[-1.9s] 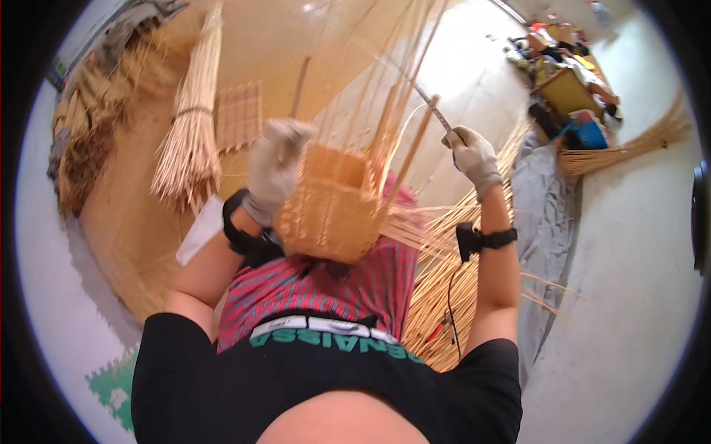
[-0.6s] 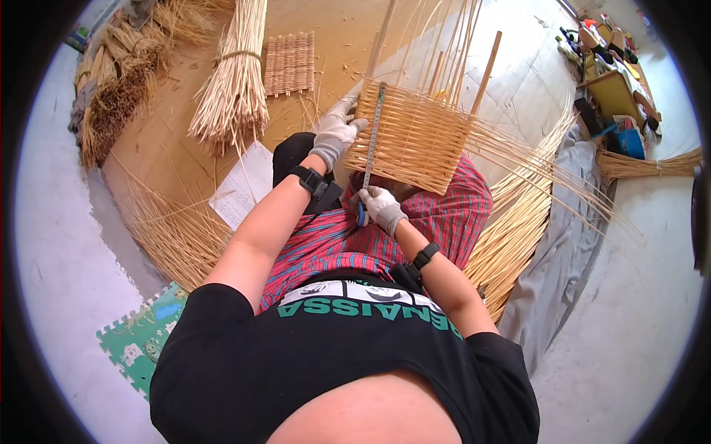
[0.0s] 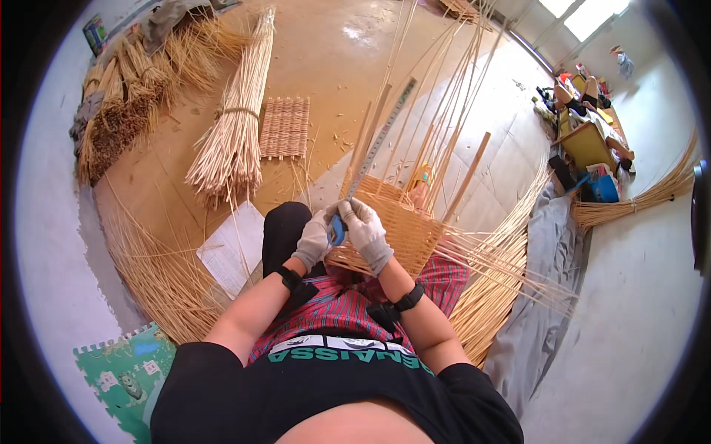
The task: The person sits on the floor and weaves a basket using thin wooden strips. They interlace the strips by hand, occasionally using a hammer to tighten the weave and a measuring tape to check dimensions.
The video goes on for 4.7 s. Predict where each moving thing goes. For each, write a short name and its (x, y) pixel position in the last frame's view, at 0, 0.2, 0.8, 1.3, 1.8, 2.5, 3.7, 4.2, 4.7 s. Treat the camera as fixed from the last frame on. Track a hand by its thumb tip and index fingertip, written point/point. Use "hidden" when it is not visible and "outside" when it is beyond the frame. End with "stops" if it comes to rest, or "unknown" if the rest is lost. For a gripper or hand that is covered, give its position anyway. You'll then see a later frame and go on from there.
partly woven wicker basket: (391, 228) (387, 233) (383, 235) (387, 232) (385, 229) (387, 232) (404, 222) (448, 195) (420, 195)
blue and white tape measure: (337, 230) (342, 225) (344, 242) (342, 240) (341, 239) (374, 263) (415, 353) stops
left hand: (339, 219)/(340, 206) (341, 232)/(339, 215) (340, 227)/(340, 214) (298, 409)/(293, 384) (303, 396)/(309, 375) (349, 206)/(338, 181) (342, 122)/(344, 108) (378, 52)/(399, 67) (356, 99)/(374, 110)
right hand: (340, 203)/(330, 210) (346, 199)/(338, 208) (346, 218)/(342, 230) (343, 219)/(343, 233) (343, 218)/(339, 230) (372, 243)/(366, 249) (500, 182)/(498, 177) (541, 182)/(530, 184) (503, 198)/(483, 194)

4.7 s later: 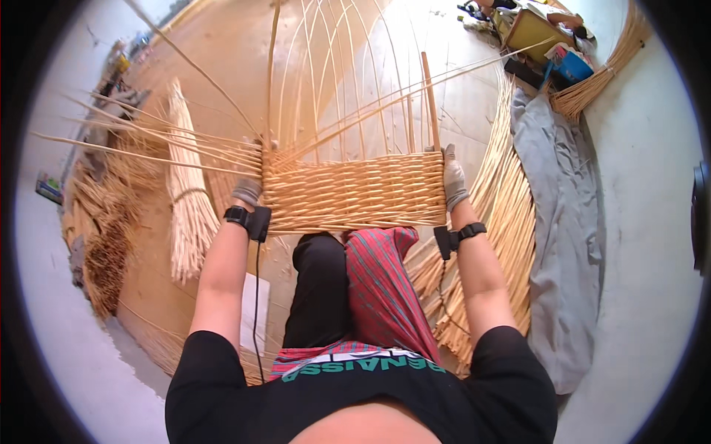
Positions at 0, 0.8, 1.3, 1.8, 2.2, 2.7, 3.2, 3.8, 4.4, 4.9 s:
partly woven wicker basket: (355, 192) (355, 178) (330, 205) (339, 228) (336, 228) stops
blue and white tape measure: (406, 364) (406, 364) (406, 364) (406, 364) (406, 364) (395, 308) (344, 198) (488, 90) hidden hidden
left hand: (246, 139)/(268, 137) (234, 141)/(248, 129) (192, 227)/(209, 206) (271, 279)/(255, 260) (264, 273)/(251, 259) (178, 256)/(191, 250) (265, 205)/(274, 181) (159, 137)/(173, 123) (137, 245)/(138, 231) (246, 285)/(238, 280)
right hand: (451, 144)/(429, 151) (462, 139)/(435, 145) (473, 182)/(440, 188) (421, 211)/(427, 215) (406, 270)/(429, 235) (404, 287)/(398, 268) (329, 178)/(342, 141) (465, 78)/(459, 69) (404, 285)/(406, 275) (288, 348)/(276, 335)

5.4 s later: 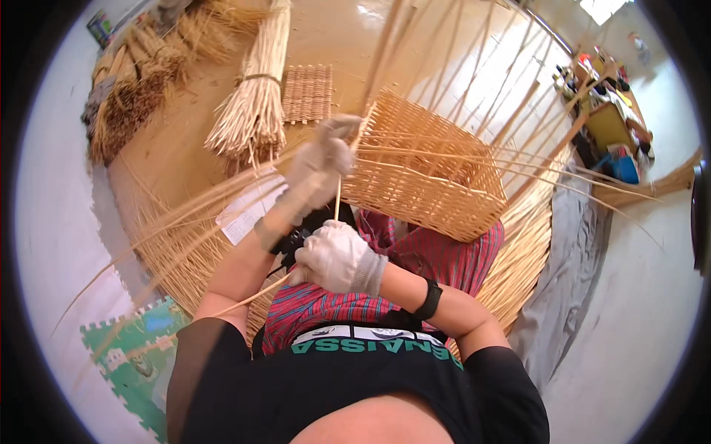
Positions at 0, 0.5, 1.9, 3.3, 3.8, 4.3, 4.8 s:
partly woven wicker basket: (422, 169) (418, 166) (420, 168) (420, 164) (421, 165) (416, 164) (408, 163)
thin wooden weaving strip: (337, 213) (422, 175) (406, 76) (447, 168) (459, 175) (495, 203) (494, 136)
left hand: (354, 158)/(356, 122) (341, 159)/(331, 131) (365, 158)/(359, 152) (418, 166)/(410, 158) (417, 169)/(411, 171) (427, 156)/(409, 159) (462, 175)/(450, 182)
right hand: (301, 278)/(316, 266) (448, 168)/(437, 177) (400, 83)/(411, 59) (458, 162)/(474, 143) (480, 164)/(498, 149) (480, 198)/(477, 193) (503, 136)/(508, 120)

